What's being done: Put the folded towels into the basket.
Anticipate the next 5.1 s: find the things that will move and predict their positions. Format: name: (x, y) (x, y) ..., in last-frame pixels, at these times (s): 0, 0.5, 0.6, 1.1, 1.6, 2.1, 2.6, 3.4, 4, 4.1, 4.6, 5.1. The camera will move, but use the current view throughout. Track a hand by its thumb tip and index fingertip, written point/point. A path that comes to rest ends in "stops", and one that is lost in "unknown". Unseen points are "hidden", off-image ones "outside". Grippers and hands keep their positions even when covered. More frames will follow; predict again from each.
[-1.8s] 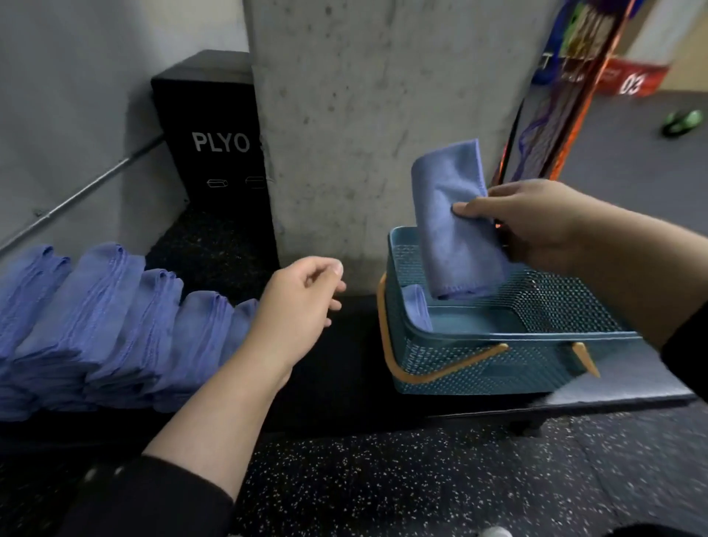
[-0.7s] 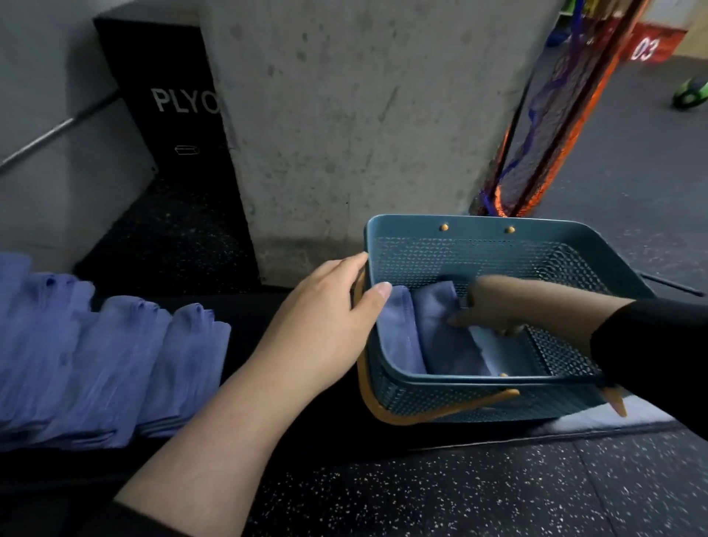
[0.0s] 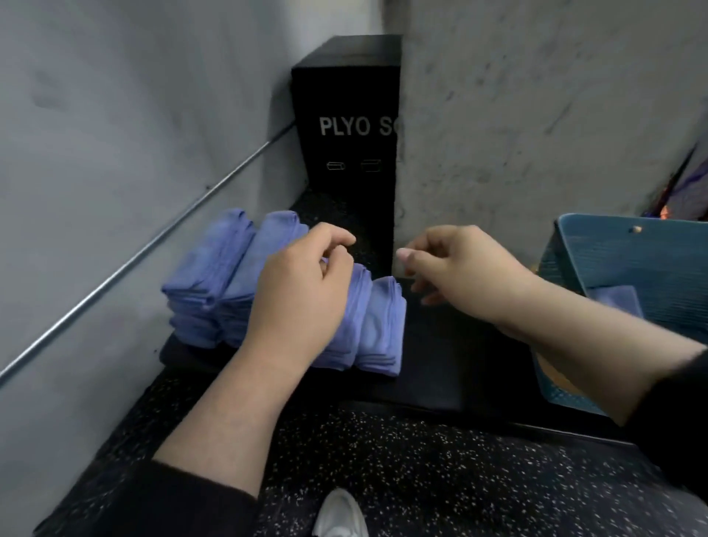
folded blue towel: (263, 255) (263, 255) (263, 255) (267, 248) (271, 228) (541, 148) outside (701, 338) stops
folded blue towel: (208, 255) (208, 255) (208, 255) (227, 247) (216, 231) (358, 205) (600, 205) (636, 214) outside outside outside outside
left hand: (336, 245)/(354, 243) (146, 253)/(142, 251) (150, 257)/(153, 266) (214, 260)/(209, 274) (205, 220)/(227, 235) (369, 203)/(368, 205) (636, 180)/(608, 207) (653, 199)/(636, 219) (697, 215)/(704, 203) (673, 223)/(662, 206) (633, 272)/(619, 240) (635, 268)/(622, 239)
right hand: (397, 251)/(405, 267) (244, 227)/(287, 237) (245, 241)/(289, 262) (245, 257)/(266, 256) (265, 227)/(263, 219) (540, 143)/(531, 137) outside outside outside/(701, 225) outside outside outside

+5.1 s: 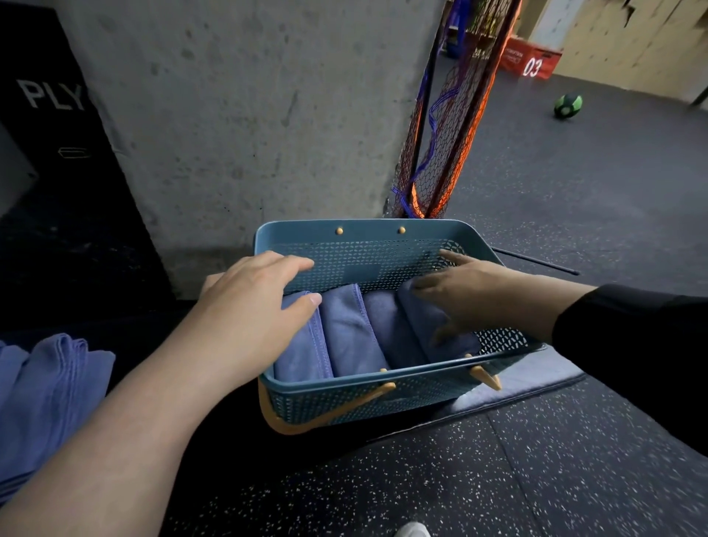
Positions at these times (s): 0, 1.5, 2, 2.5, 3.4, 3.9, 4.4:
folded blue towel: hidden outside outside outside (296, 318) (298, 327) (298, 327)
left hand: (316, 286)/(312, 251) outside outside outside (222, 337)/(249, 288) (160, 314)/(194, 276) outside
right hand: (428, 340)/(420, 297) outside outside outside (304, 306)/(307, 311) (294, 225)/(324, 254) outside

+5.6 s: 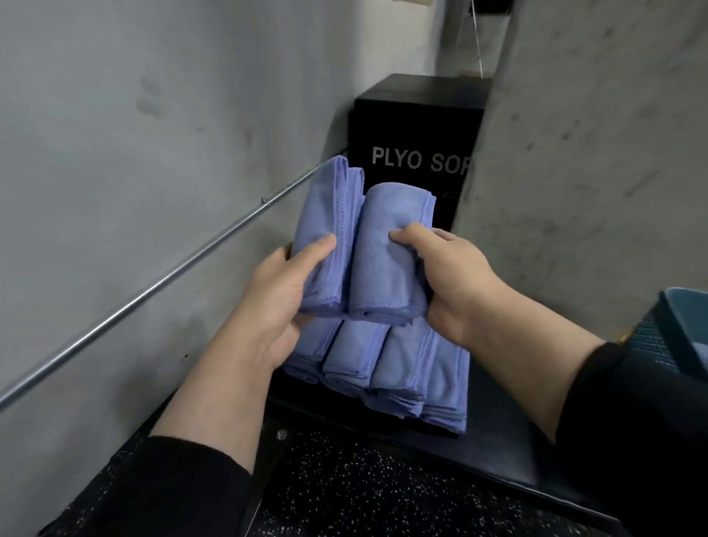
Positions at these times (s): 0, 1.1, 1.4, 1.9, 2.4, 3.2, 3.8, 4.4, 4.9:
folded blue towel: (389, 252) outside outside stops
folded blue towel: (329, 236) (694, 297) outside outside outside outside stops
folded blue towel: (447, 382) (447, 382) (447, 382) (447, 382) (447, 382) (447, 382) (447, 382) (480, 370) outside
left hand: (337, 236)/(335, 240) outside/(699, 281) outside outside outside (658, 307)/(652, 286) (422, 341)/(427, 334) (428, 359)/(425, 351) (687, 322)/(686, 305)
right hand: (387, 239)/(388, 240) outside outside outside outside outside (463, 367)/(473, 382) (481, 364)/(481, 369) outside/(706, 317)

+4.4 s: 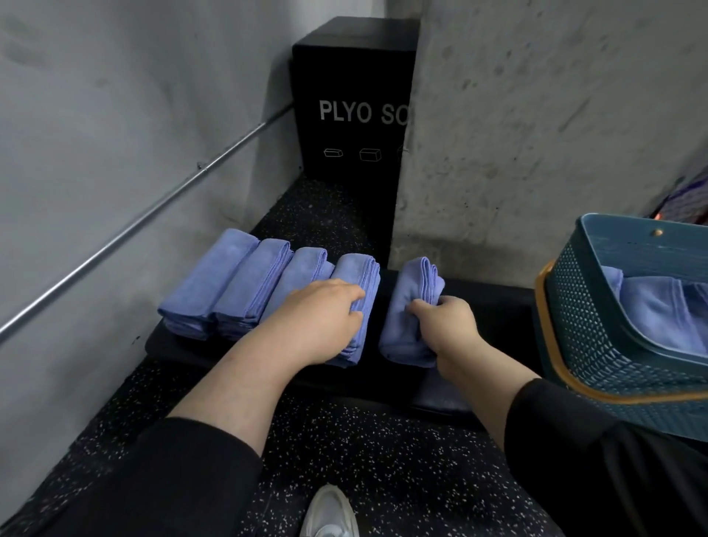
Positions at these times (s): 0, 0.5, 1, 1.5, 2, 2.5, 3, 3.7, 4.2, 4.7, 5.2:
folded blue towel: (412, 312) (671, 234) outside outside outside stops
folded blue towel: (356, 290) (356, 290) (356, 290) (356, 290) (356, 290) (356, 290) (355, 294) (415, 282) (579, 206) outside (605, 296)
folded blue towel: hidden hidden hidden hidden hidden hidden (348, 350) (372, 293) (475, 241) (577, 230) (577, 224)
left hand: (356, 306)/(356, 300) (572, 235)/(574, 220) (703, 297)/(666, 276) (674, 289)/(664, 270) (662, 277)/(647, 260) (344, 269)/(356, 261) (325, 307)/(325, 321) (381, 265)/(393, 283) (476, 225)/(487, 238) (572, 207)/(570, 223) (571, 203)/(576, 214)
right hand: (414, 306)/(415, 311) (604, 235)/(592, 230) outside outside outside (393, 254)/(400, 246) (332, 296)/(341, 314) (412, 275)/(405, 275) (595, 186)/(578, 198) outside/(702, 265) (608, 295)/(633, 318)

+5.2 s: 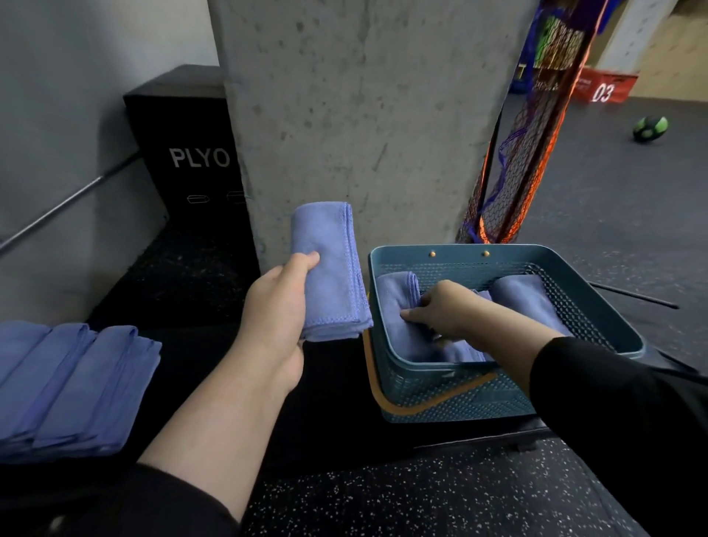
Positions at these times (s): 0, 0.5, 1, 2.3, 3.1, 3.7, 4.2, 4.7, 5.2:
folded blue towel: (330, 271) (403, 263) (453, 309) hidden hidden hidden (455, 318) stops
folded blue towel: (94, 382) (94, 382) (94, 382) (94, 382) (107, 366) (149, 371) (192, 330) (432, 239) (495, 305)
folded blue towel: hidden hidden hidden hidden hidden (151, 426) (139, 352) (263, 288) (369, 265)
left hand: (318, 254)/(331, 262) (401, 251)/(378, 233) (381, 289)/(377, 270) (60, 393)/(75, 398) (71, 399)/(96, 394) (26, 393)/(59, 379) (143, 328)/(171, 343) (252, 274)/(266, 276) (357, 252)/(367, 263)
right hand: (401, 316)/(422, 331) (414, 231)/(385, 259) (451, 295)/(465, 305) (111, 366)/(162, 358) (81, 380)/(107, 390) (145, 355)/(159, 364) (187, 314)/(185, 328) (432, 217)/(428, 235) (491, 290)/(513, 306)

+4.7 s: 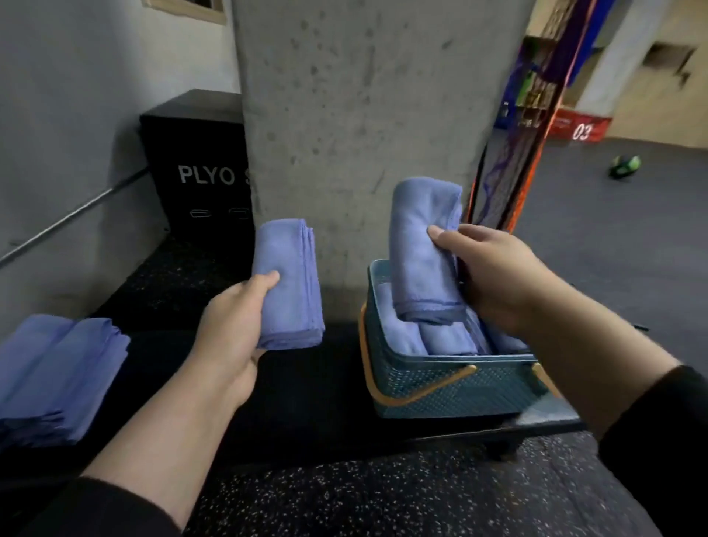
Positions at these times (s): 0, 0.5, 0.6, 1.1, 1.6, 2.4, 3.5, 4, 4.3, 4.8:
folded blue towel: (426, 249) (479, 313) (484, 312) (485, 318) stops
folded blue towel: (288, 285) (372, 270) (378, 269) (429, 266) (524, 287) (518, 311) stops
stack of folded blue towels: (75, 374) (75, 374) (75, 374) (75, 374) (75, 374) (75, 374) (100, 371) (197, 360) (310, 369) (309, 360)
stack of folded blue towels: (24, 357) hidden hidden hidden hidden hidden (21, 366) (131, 370) (255, 373) (259, 362)
left hand: (279, 273)/(289, 276) (364, 259)/(372, 269) (368, 258)/(377, 269) (424, 259)/(414, 259) (456, 273)/(459, 272) (402, 270)/(406, 272) outside (120, 378)/(117, 385) (250, 373)/(239, 388) (265, 357)/(258, 361)
right hand: (426, 232)/(423, 246) (475, 300)/(494, 314) (482, 300)/(501, 314) (491, 237)/(483, 249) (520, 278)/(518, 275) (512, 266)/(509, 263) (51, 370)/(104, 372) (156, 365)/(185, 360) (283, 375)/(304, 374) (306, 363)/(318, 355)

